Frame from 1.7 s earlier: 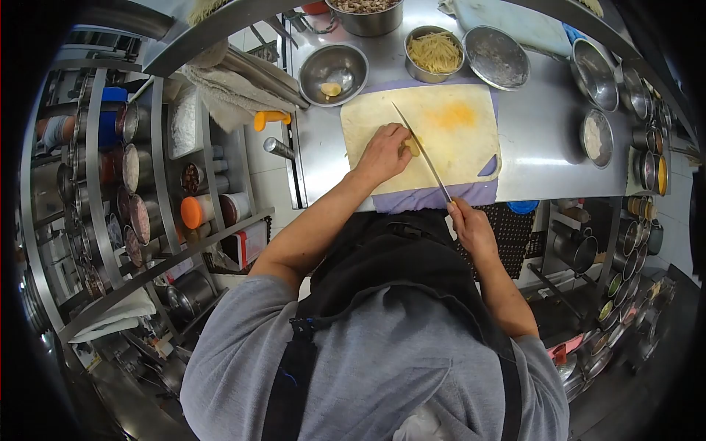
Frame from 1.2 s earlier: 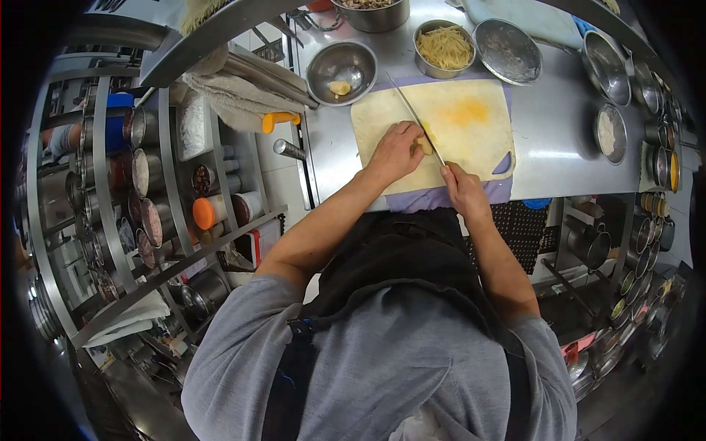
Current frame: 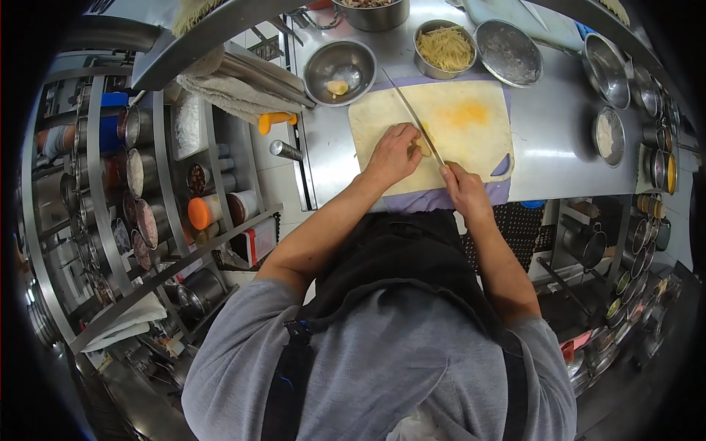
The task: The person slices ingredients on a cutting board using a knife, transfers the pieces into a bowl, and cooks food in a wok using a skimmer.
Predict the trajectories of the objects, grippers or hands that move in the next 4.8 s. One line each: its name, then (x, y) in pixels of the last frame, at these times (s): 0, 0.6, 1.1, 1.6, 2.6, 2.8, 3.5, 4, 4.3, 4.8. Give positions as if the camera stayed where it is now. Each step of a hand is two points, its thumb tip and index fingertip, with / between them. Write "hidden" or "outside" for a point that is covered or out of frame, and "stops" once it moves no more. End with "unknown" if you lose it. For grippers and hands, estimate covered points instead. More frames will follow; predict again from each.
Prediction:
chef's knife with orange handle: (419, 125) (422, 129) (420, 129) (416, 124) (444, 138) (439, 144) (436, 147) (432, 140) stops
left hand: (417, 147)/(416, 135) (417, 147)/(416, 135) (417, 147)/(415, 135) (417, 147)/(415, 135) (430, 138)/(433, 126) (425, 148)/(429, 135) (426, 149)/(427, 139) stops
right hand: (444, 166)/(445, 165) (448, 171)/(448, 170) (446, 170)/(446, 169) (441, 165)/(443, 163) (464, 176)/(463, 178) (461, 184)/(462, 184) (460, 189)/(462, 185) (456, 178)/(457, 175) stops

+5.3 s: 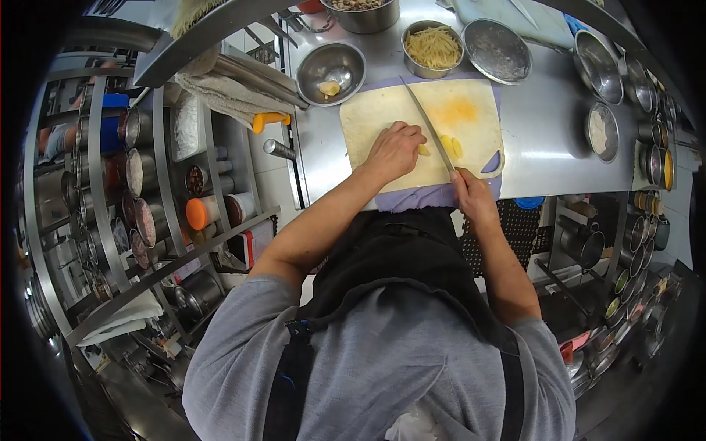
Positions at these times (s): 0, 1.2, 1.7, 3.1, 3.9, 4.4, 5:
chef's knife with orange handle: (432, 131) (425, 137) (424, 135) (419, 128) (418, 135) (418, 133) (413, 129)
right hand: (453, 170)/(452, 172) (447, 175)/(447, 175) (447, 175)/(447, 174) (442, 169)/(442, 170) (443, 174)/(444, 176) (444, 172)/(444, 176) (438, 166)/(438, 167)

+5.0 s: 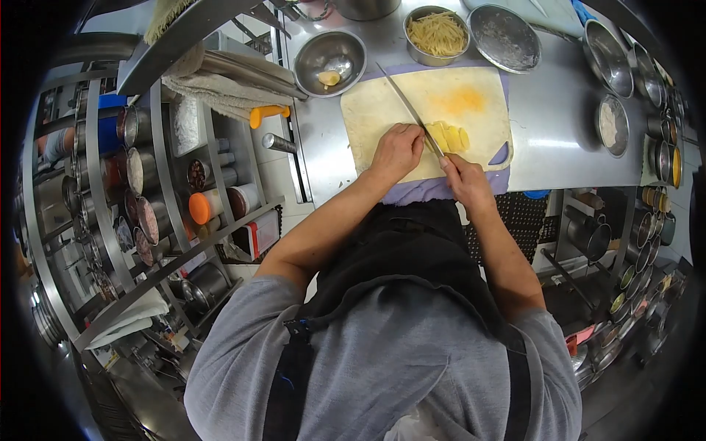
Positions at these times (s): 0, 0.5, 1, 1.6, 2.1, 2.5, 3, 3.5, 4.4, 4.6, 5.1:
chef's knife with orange handle: (417, 119) (424, 125) (426, 133) (416, 118) (421, 124) (418, 120) (411, 116) (422, 125) (426, 139) (425, 120) (423, 121)
yellow peeled ginger: (435, 140) (435, 140) (436, 140) (439, 138) (440, 140) (440, 139) (443, 138) (449, 139) (455, 141) stops
left hand: (419, 136)/(420, 132) (420, 135)/(421, 132) (419, 136)/(419, 134) (420, 136)/(421, 133) (420, 136)/(420, 133) (421, 137)/(421, 135) (422, 141)/(421, 137) (428, 142)/(427, 134) (440, 125)/(439, 124) (437, 133)/(435, 132) (439, 141)/(440, 134)
right hand: (444, 158)/(444, 158) (452, 167)/(451, 172) (456, 174)/(456, 180) (441, 155)/(442, 155) (451, 166)/(450, 174) (446, 160)/(445, 166) (436, 158)/(441, 155) (447, 167)/(452, 154) (447, 180)/(449, 159) (450, 181)/(452, 149) (452, 180)/(458, 152)

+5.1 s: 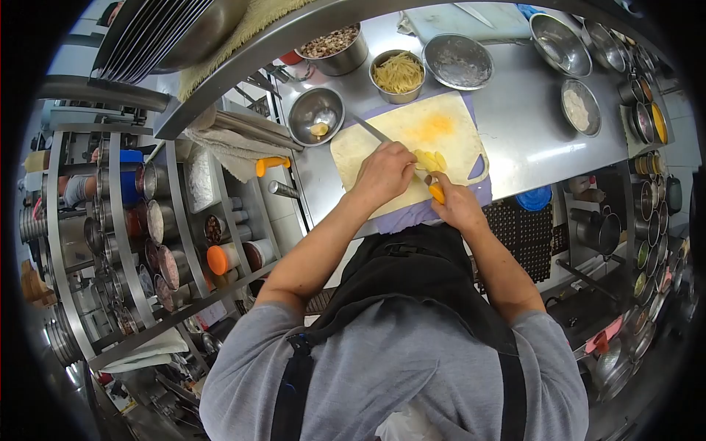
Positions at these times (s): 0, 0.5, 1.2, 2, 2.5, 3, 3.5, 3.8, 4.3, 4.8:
chef's knife with orange handle: (399, 152) (408, 176) (462, 179) (448, 187) (463, 181) (454, 146) (459, 154) stops
left hand: (411, 164)/(412, 158) (415, 157)/(418, 157) (441, 154)/(436, 149) (424, 172)/(425, 157) (437, 175)/(441, 159) (417, 181)/(420, 164) (485, 200)/(486, 193) (495, 246)/(496, 238) (526, 256)/(522, 244) (530, 223)/(527, 216)
right hand: (435, 198)/(434, 173) (443, 216)/(441, 192) (471, 231)/(475, 217) (471, 237)/(474, 219) (475, 232)/(481, 215) (474, 173)/(472, 165) (514, 332)/(513, 338) (510, 333)/(507, 337) (518, 336)/(510, 335) (517, 341)/(507, 339)

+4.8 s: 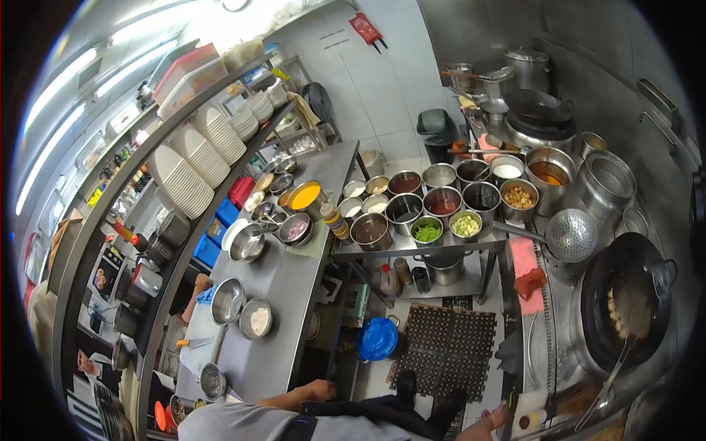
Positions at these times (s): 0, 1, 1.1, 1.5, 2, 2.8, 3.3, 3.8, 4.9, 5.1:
long-handled wire mesh skimmer: (631, 303) (654, 296) (662, 316) (645, 276) (632, 273) (609, 302) hidden hidden hidden hidden
left hand: (334, 392)/(334, 389) (386, 348)/(384, 348) (374, 355)/(373, 355) (429, 320)/(430, 318) (383, 328)/(381, 329) (377, 355)/(377, 351) outside outside (206, 411)/(208, 408) (201, 411)/(202, 408)
right hand: (504, 400)/(502, 406) (611, 397)/(618, 390) (607, 394)/(611, 389) (605, 348)/(605, 344) (587, 381)/(586, 376) (538, 350)/(543, 342) (370, 412)/(371, 406) (249, 426)/(242, 420) (265, 434)/(259, 426) (264, 433)/(258, 425)

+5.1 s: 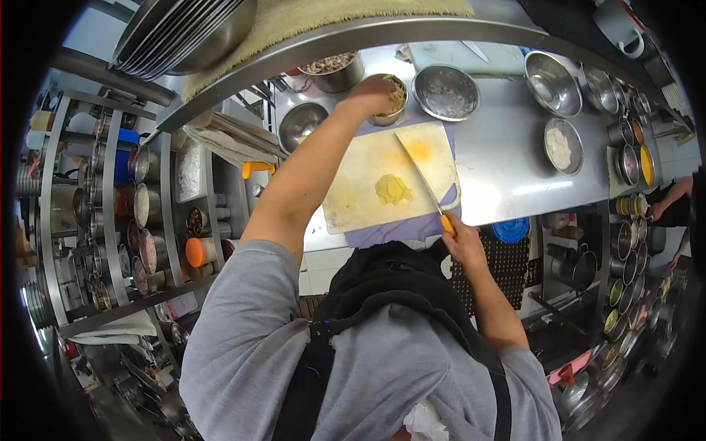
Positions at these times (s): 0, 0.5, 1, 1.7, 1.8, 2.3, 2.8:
chef's knife with orange handle: (426, 183) (417, 186) (414, 188) (404, 179) (401, 177) (400, 176) (396, 172)
left hand: (383, 95)/(386, 93) (391, 188)/(394, 181) stops
right hand: (445, 230)/(446, 209) (436, 222)/(438, 221) (433, 225)/(435, 224) (422, 208)/(425, 207) (418, 204)/(421, 202) stops

